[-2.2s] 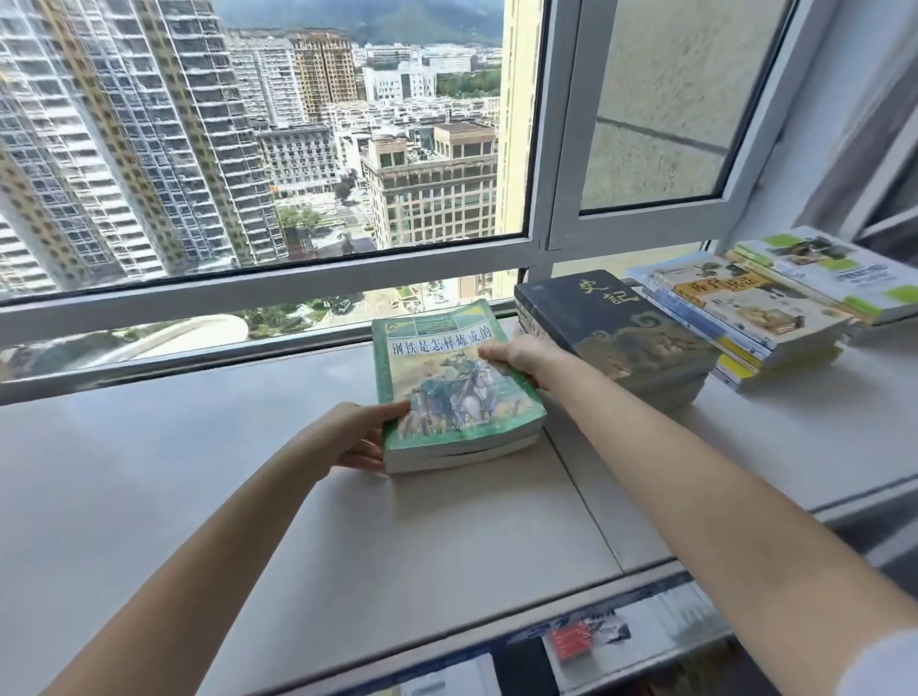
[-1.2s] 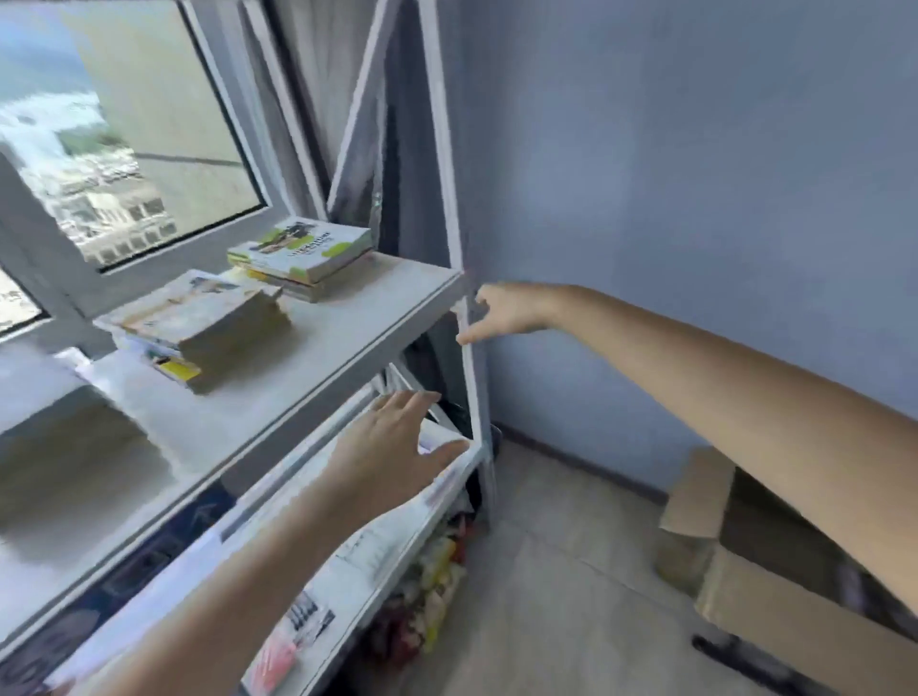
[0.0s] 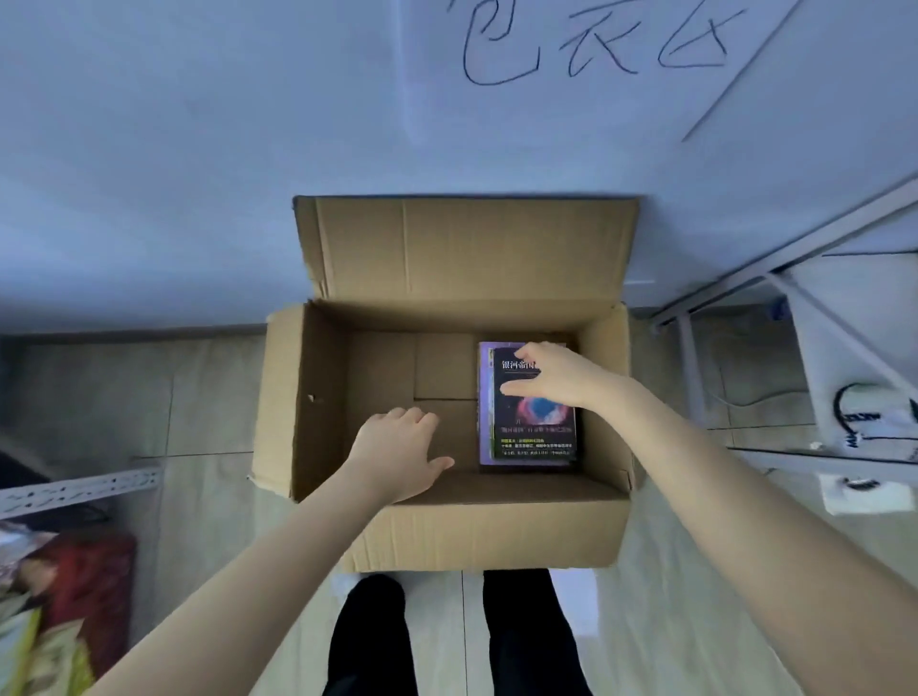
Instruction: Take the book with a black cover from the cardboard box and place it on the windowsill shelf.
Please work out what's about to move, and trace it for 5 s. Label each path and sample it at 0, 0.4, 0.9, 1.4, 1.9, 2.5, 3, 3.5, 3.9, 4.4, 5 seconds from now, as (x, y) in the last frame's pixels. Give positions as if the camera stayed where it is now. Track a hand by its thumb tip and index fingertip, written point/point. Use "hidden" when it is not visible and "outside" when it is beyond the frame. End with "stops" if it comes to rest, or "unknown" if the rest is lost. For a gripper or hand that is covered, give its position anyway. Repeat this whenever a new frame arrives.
black book with nebula cover: (535, 408) (535, 408) (533, 402) (533, 401) (519, 411) (150, 642) hidden hidden hidden hidden hidden
left hand: (455, 452)/(438, 414) (501, 439)/(481, 421) (518, 429)/(502, 429) (516, 424)/(511, 423) (501, 435)/(493, 430) outside unknown
right hand: (497, 391)/(516, 355) (521, 406)/(540, 382) (541, 406)/(571, 384) (546, 403)/(566, 388) (543, 399)/(546, 405) (208, 586)/(238, 540) unknown

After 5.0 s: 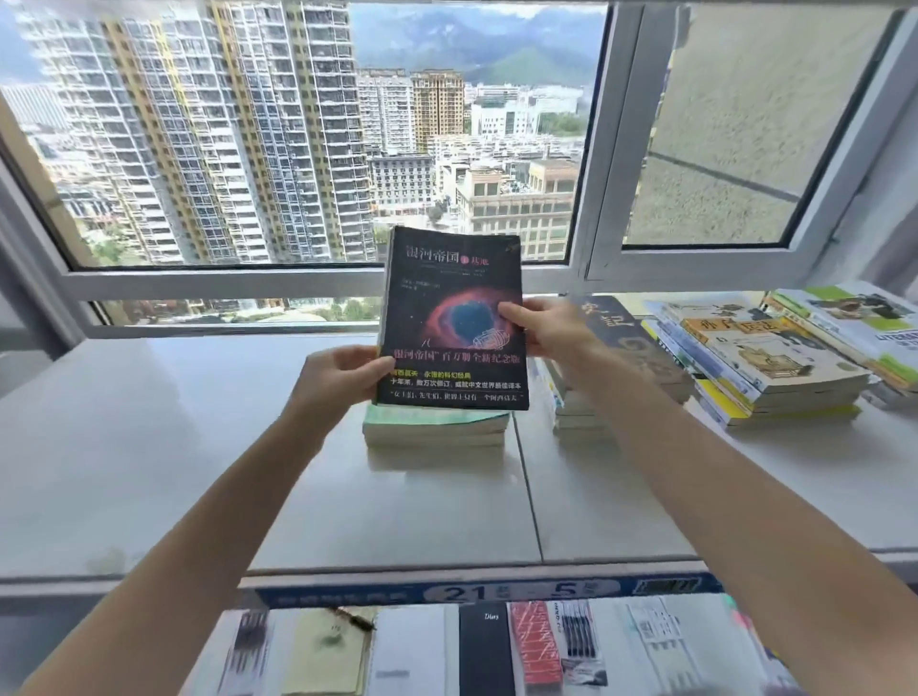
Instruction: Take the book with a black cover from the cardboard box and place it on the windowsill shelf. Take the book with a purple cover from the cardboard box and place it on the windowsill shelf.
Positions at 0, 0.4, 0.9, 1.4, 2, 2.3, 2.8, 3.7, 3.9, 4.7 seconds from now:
black book with nebula cover: (455, 320) (441, 356) (445, 387) stops
left hand: (390, 366)/(393, 357) (385, 378)/(384, 392) (404, 390)/(385, 333) outside unknown
right hand: (495, 310)/(497, 317) (471, 340)/(480, 354) (469, 311)/(512, 295) outside unknown

